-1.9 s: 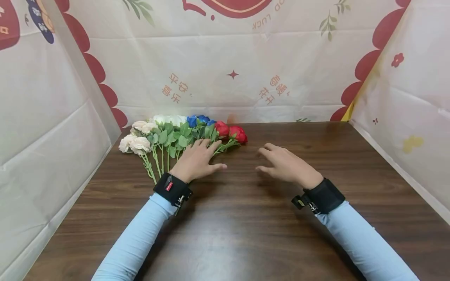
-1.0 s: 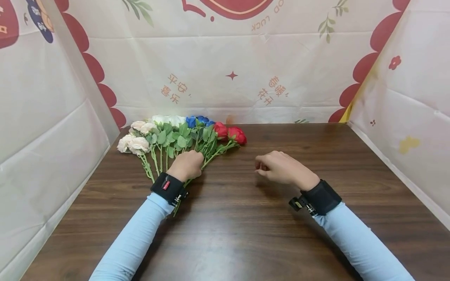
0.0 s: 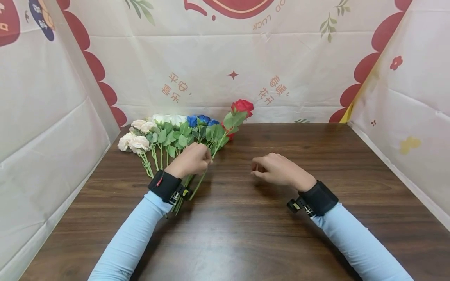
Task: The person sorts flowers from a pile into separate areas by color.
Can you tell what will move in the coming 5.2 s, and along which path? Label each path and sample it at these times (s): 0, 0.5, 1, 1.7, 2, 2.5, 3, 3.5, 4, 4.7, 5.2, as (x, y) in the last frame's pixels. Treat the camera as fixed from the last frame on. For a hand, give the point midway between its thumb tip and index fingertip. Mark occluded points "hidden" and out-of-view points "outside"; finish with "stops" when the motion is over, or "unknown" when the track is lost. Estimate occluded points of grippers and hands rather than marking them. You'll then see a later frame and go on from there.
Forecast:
red rose: (223, 139) (238, 138) (244, 140) (254, 137) (268, 139) (301, 145) (323, 146) (334, 147) (337, 148) stops
left hand: (211, 165) (237, 166) (247, 168) (251, 170) (249, 171) (247, 169) (247, 169) (249, 172) (251, 174) (233, 161) (207, 158)
right hand: (259, 173) (246, 160) (246, 160) (258, 155) (275, 154) (312, 154) (336, 160) (346, 158) (351, 157) (306, 147) (264, 167)

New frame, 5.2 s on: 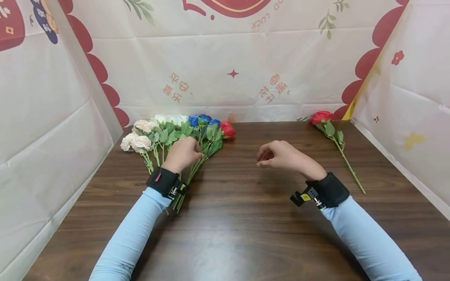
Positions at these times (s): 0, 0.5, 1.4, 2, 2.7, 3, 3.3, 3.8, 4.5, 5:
red rose: (211, 146) (211, 146) (211, 149) (211, 146) (227, 147) (237, 148) (240, 148) (239, 148) (246, 146) (276, 140)
left hand: (208, 157) (204, 166) (200, 162) (209, 164) (228, 163) (238, 165) (244, 166) stops
right hand: (265, 164) (260, 168) (262, 167) (262, 167) (250, 164) (244, 160) (244, 159) (243, 158) (252, 154) (283, 146)

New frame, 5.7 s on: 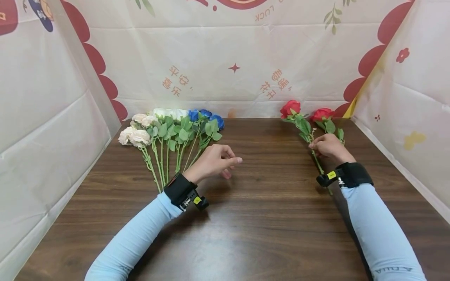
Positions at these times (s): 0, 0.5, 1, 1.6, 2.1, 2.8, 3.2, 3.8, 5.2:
red rose: (310, 140) (321, 144) (327, 144) (333, 145) stops
left hand: (245, 162) (246, 163) (245, 164) (245, 165) (244, 164) (242, 162) (233, 156) (206, 155) (200, 153)
right hand: (317, 147) (332, 153) (340, 152) (346, 151) (345, 147) (293, 147) (270, 159) (264, 165) (264, 164)

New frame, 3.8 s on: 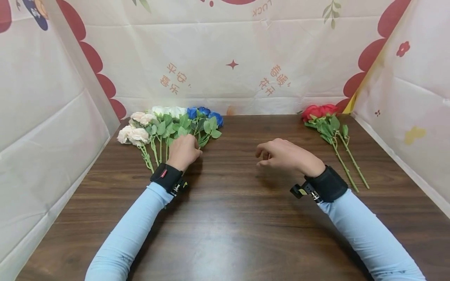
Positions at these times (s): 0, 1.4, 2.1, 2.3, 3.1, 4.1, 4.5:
large blue rose: (201, 143) (200, 142) (200, 143) (201, 141) (215, 143) (235, 148) (235, 148)
left hand: (204, 153) (199, 151) (199, 149) (201, 148) (223, 148) (242, 156) (242, 156)

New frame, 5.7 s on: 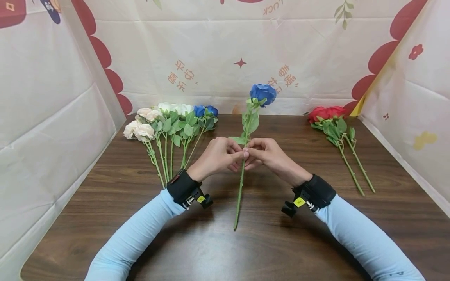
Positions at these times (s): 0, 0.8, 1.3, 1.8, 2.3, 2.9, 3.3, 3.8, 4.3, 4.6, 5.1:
large blue rose: (245, 148) (280, 142) (299, 146) (310, 146) stops
left hand: (252, 156) (252, 153) (253, 154) (253, 154) (253, 156) (253, 156) (252, 156) (235, 150) (211, 146) (200, 145) (198, 146)
right hand: (251, 151) (285, 144) (305, 149) (318, 152) (318, 152) (318, 154) (315, 141) (282, 143) (260, 159) (256, 164) (255, 166)

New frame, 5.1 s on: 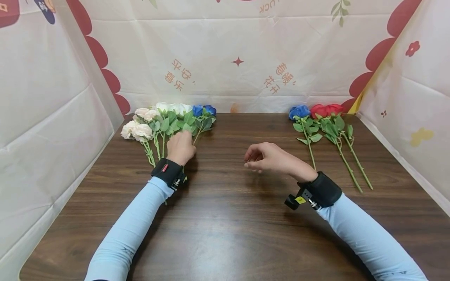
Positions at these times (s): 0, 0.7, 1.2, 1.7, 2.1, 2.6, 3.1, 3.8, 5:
small blue rose with thin stem: (197, 137) (197, 137) (198, 135) (207, 137) (220, 140) (233, 145) (241, 147) (242, 147) (277, 147)
left hand: (196, 145) (196, 145) (198, 142) (215, 143) (229, 146) (241, 153) unknown
right hand: (253, 164) (253, 165) (253, 164) (253, 161) (250, 157) (246, 152) (246, 152) (246, 150) (281, 143)

